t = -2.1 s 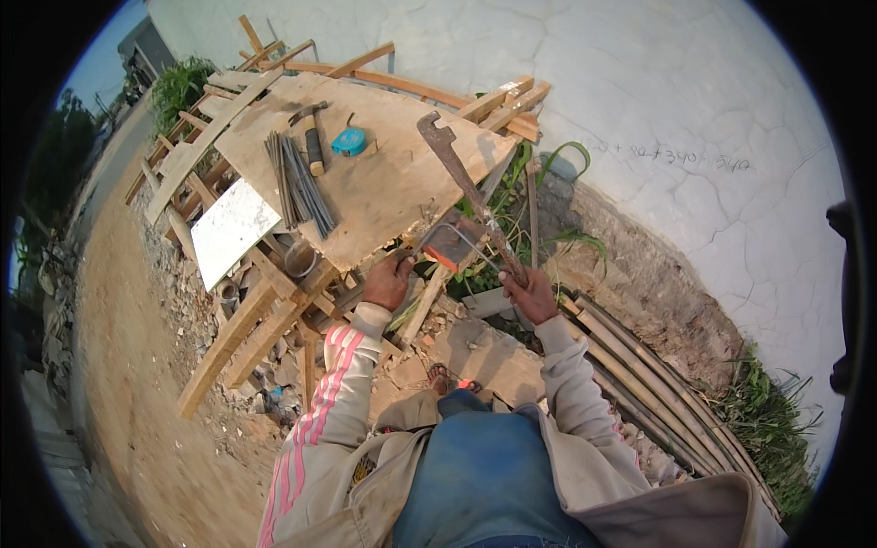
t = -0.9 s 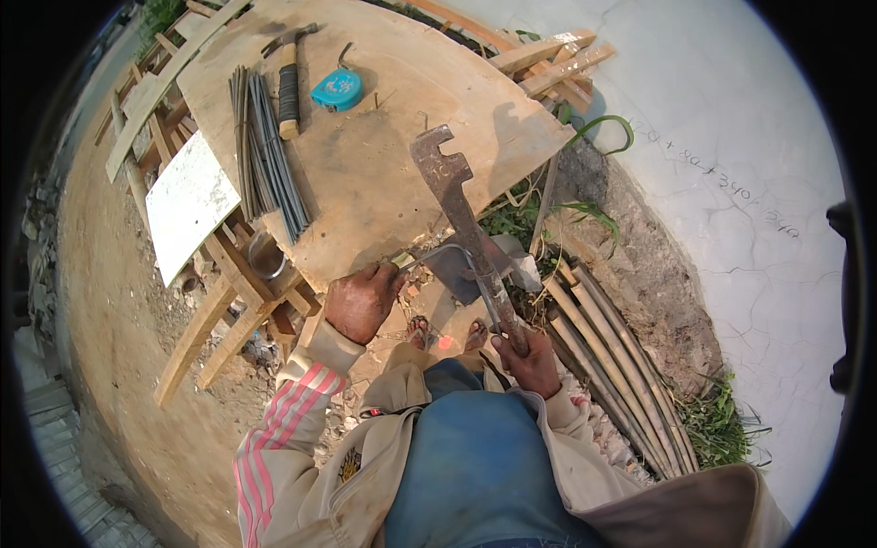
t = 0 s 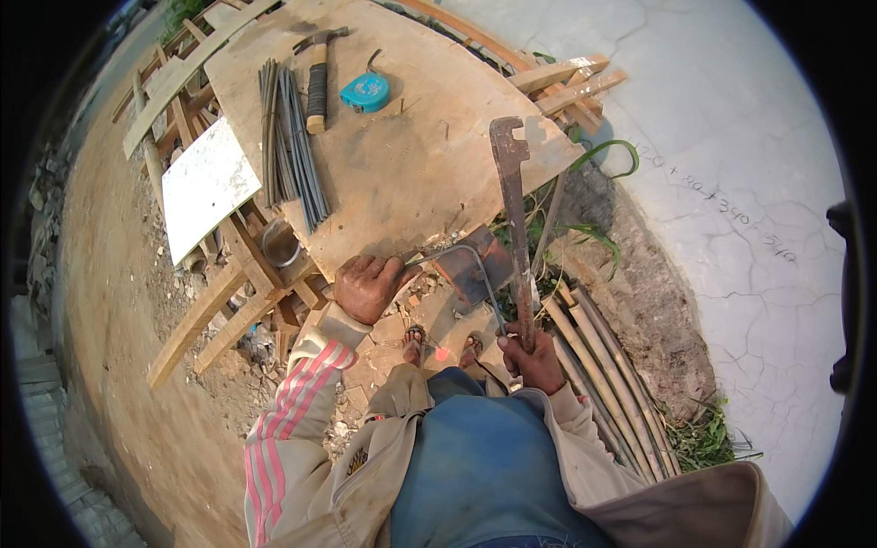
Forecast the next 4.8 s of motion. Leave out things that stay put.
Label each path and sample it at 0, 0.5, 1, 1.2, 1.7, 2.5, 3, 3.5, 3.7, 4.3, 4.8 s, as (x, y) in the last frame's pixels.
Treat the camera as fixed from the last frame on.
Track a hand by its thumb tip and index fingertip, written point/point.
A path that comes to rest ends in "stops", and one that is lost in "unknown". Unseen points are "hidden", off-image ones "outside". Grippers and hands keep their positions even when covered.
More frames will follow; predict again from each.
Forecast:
rusty rebar bending wrench: (519, 247) (530, 250) (524, 246) (527, 250) (559, 318) (567, 309) (566, 301) (567, 304) (566, 305) (566, 306) (580, 313)
left hand: (413, 270)/(393, 269) (413, 270)/(393, 270) (414, 270)/(427, 246) (410, 268)/(428, 245) (409, 266)/(421, 248) (410, 264)/(416, 247) (409, 261)/(408, 247) (408, 255)/(402, 249) (405, 253)/(406, 241) (416, 258)/(431, 235) (424, 258)/(441, 236)
right hand: (501, 340)/(498, 336) (505, 340)/(502, 337) (507, 324)/(507, 324) (523, 331)/(527, 328) (586, 375)/(590, 372) (608, 335)/(617, 336) (605, 323)/(615, 318) (601, 327)/(612, 329) (602, 327)/(612, 330) (601, 329)/(608, 329) (609, 332)/(618, 332)

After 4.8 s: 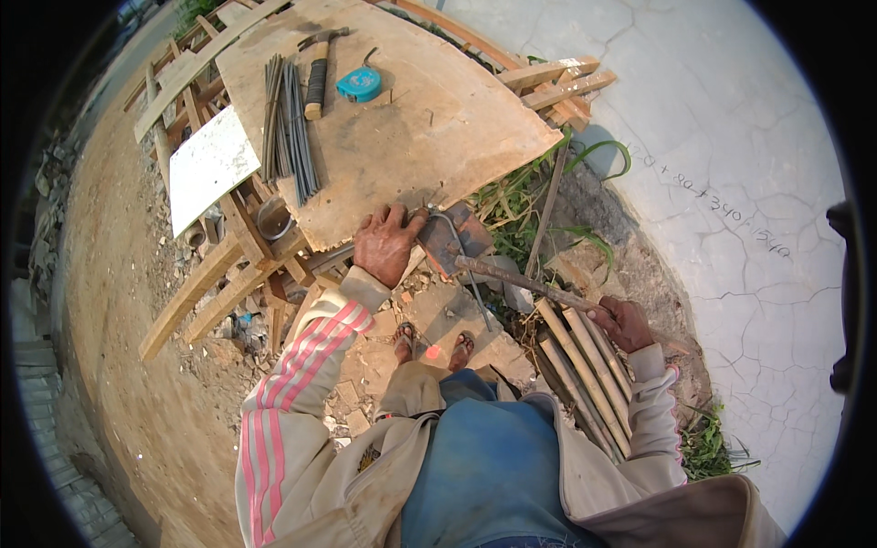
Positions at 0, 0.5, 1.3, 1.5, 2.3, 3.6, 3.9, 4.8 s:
rusty rebar bending wrench: (562, 296) (558, 296) (557, 293) (576, 294) (510, 176) (502, 156) (498, 164) (510, 183)
bent steel rod: (445, 216) (443, 215) (445, 214) (446, 216) (347, 280) (365, 276) (362, 279) (331, 311)
left hand: (406, 235)/(423, 214) (363, 255)/(353, 250) (340, 243)/(347, 251) (341, 248)/(348, 252) (342, 272)/(351, 260) (358, 232)/(362, 245) (351, 232)/(362, 244) (297, 256)/(324, 263)
right hand: (591, 314)/(602, 316) (587, 313)/(597, 314) (586, 313)/(597, 313) (594, 315)/(612, 311) (547, 240)/(552, 250) (511, 174)/(514, 189) (505, 183)/(507, 198) (507, 220)/(506, 231)

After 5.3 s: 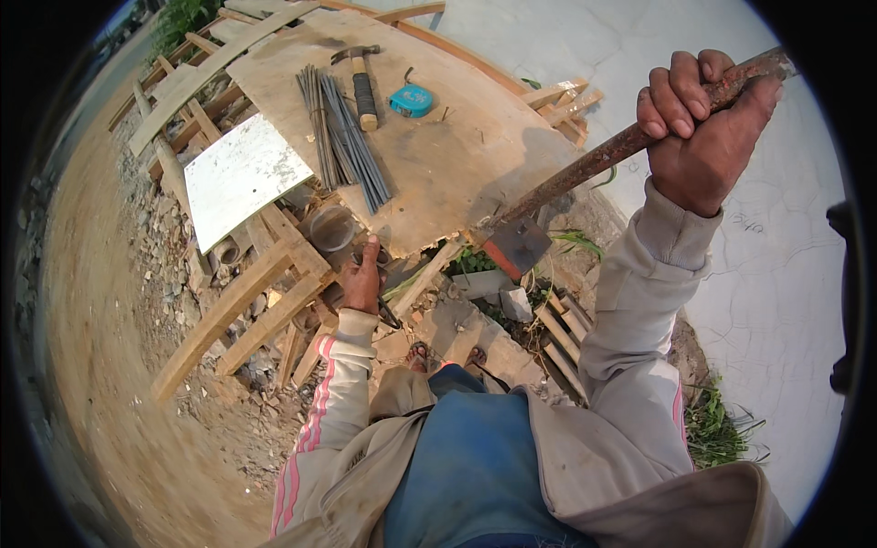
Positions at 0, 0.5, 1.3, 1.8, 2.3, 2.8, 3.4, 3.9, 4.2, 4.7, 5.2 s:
rusty rebar bending wrench: (726, 89) (589, 61) (545, 96) (515, 55) (531, 46) (440, 135) (550, 87) (627, 102) (595, 120) (555, 143) (561, 253)
bent steel rod: (388, 312) (386, 308) (390, 312) (396, 323) (394, 328) (376, 341) (385, 333) (397, 319) (393, 317) (423, 317) (469, 310)
left hand: (370, 238)/(378, 254) (376, 240)/(382, 250) (378, 245)/(383, 259) (378, 258)/(391, 266) (373, 262)/(383, 268) (347, 283)/(359, 290) (365, 267)/(377, 275) (387, 244)/(396, 257) (383, 245)/(391, 259) (366, 269)/(393, 272) (368, 275)/(409, 301)
right hand: (771, 87)/(707, 83) (615, 67)/(550, 91) (556, 88)/(522, 127) (589, 26)/(509, 64) (562, 52)/(479, 79) (443, 145)/(427, 183) (570, 94)/(511, 132) (636, 135)/(564, 134) (624, 142)/(546, 134) (556, 153)/(523, 176) (546, 285)/(551, 292)

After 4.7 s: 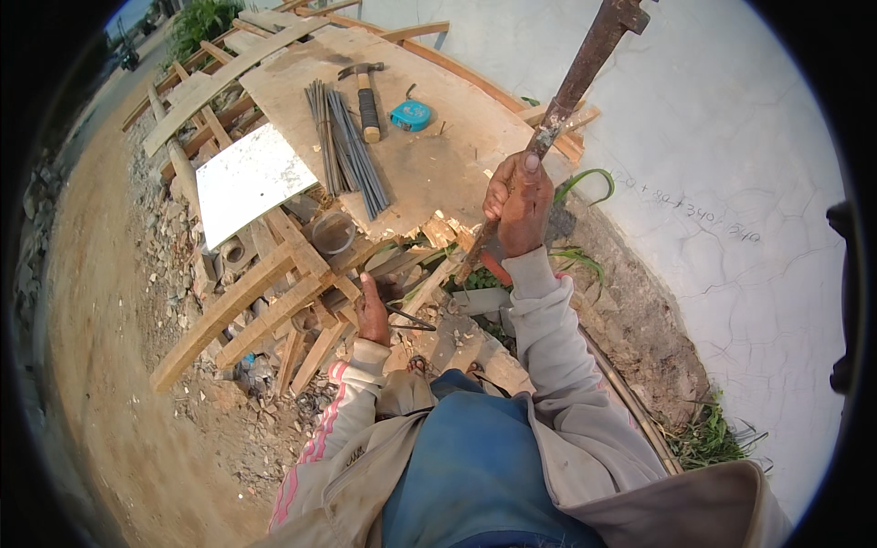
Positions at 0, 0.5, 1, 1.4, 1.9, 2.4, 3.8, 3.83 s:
rusty rebar bending wrench: (537, 148) (551, 258) (580, 289) (628, 293) (597, 276) (547, 227) (570, 302) (572, 303)
bent steel rod: (418, 322) (461, 314) (521, 262) (605, 255) (553, 278) (501, 209) (495, 235) (496, 236)
left hand: (365, 274)/(391, 278) (365, 276)/(404, 303) (433, 243)/(462, 254) (487, 260)/(476, 234) (508, 289)/(497, 259) (454, 241)/(448, 233) (457, 249)/(442, 252) (457, 249)/(441, 253)
right hand: (536, 156)/(509, 181) (536, 289)/(541, 297) (559, 299)/(552, 296) (605, 303)/(600, 308) (583, 310)/(583, 315) (544, 262)/(541, 264) (577, 329)/(578, 344) (582, 333)/(582, 348)

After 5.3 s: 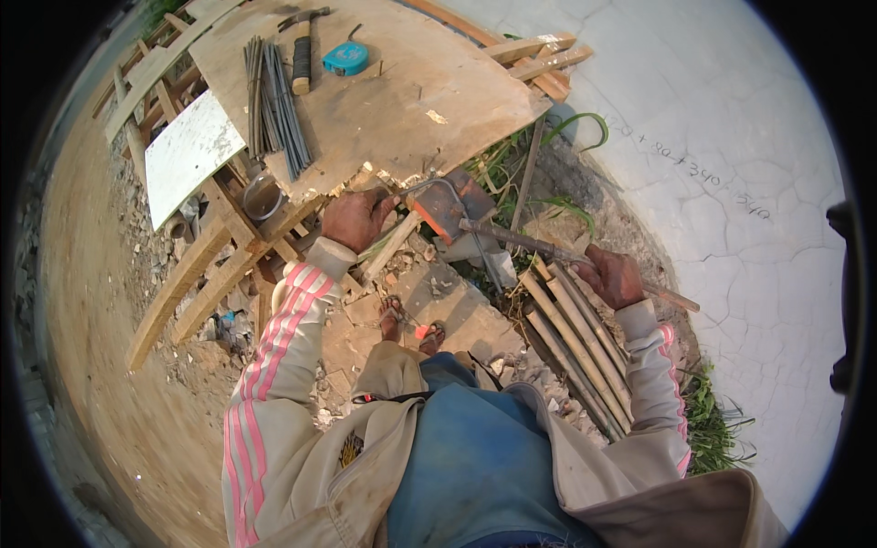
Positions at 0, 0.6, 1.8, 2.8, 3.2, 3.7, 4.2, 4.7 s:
rusty rebar bending wrench: (575, 258) (576, 259) (519, 331) (481, 359) (458, 359) (439, 362) (466, 353) (453, 357)
bent steel rod: (443, 179) (442, 177) (450, 180) (460, 179) (464, 177) (468, 177) (466, 180) (462, 183)
left hand: (395, 200)/(384, 202) (392, 197)/(370, 207) (411, 224)/(394, 186) (426, 257)/(409, 171) (426, 247)/(415, 168) (426, 242)/(426, 168) (425, 199)/(419, 200) (433, 248)/(419, 184)
right hand: (576, 267)/(593, 266) (629, 285)/(648, 295) (530, 411)/(537, 430) (470, 446)/(477, 455) (432, 441)/(441, 458) (402, 438)/(410, 454) (430, 446)/(439, 455) (418, 444)/(425, 459)

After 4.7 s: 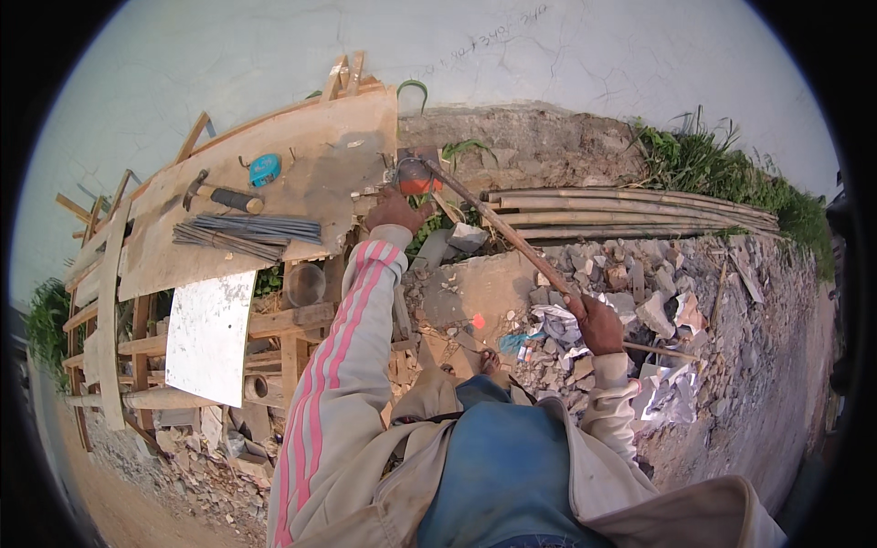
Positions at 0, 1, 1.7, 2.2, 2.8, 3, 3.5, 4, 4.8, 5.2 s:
rusty rebar bending wrench: (515, 237) (516, 220) (472, 133) (463, 126) (455, 141) (452, 140) (431, 143) (438, 150) (507, 168) (491, 153)
bent steel rod: (406, 160) (403, 154) (424, 142) (405, 141) (398, 158) (397, 160) (395, 170) (391, 171) stops
left hand: (433, 206)/(383, 192) (392, 195)/(388, 194) (482, 158)/(475, 160) (407, 177)/(406, 180) (405, 191)/(408, 195) (406, 191)/(410, 200) (387, 195)/(403, 207) (376, 198)/(394, 208) stops
right hand: (568, 299)/(583, 314) (568, 274)/(573, 273) (489, 180)/(478, 177) (471, 156)/(470, 163) (461, 166)/(458, 169) (463, 169)/(462, 172) (455, 173)/(460, 175) (455, 176)/(460, 182) (548, 168)/(556, 167) (520, 140)/(528, 137)

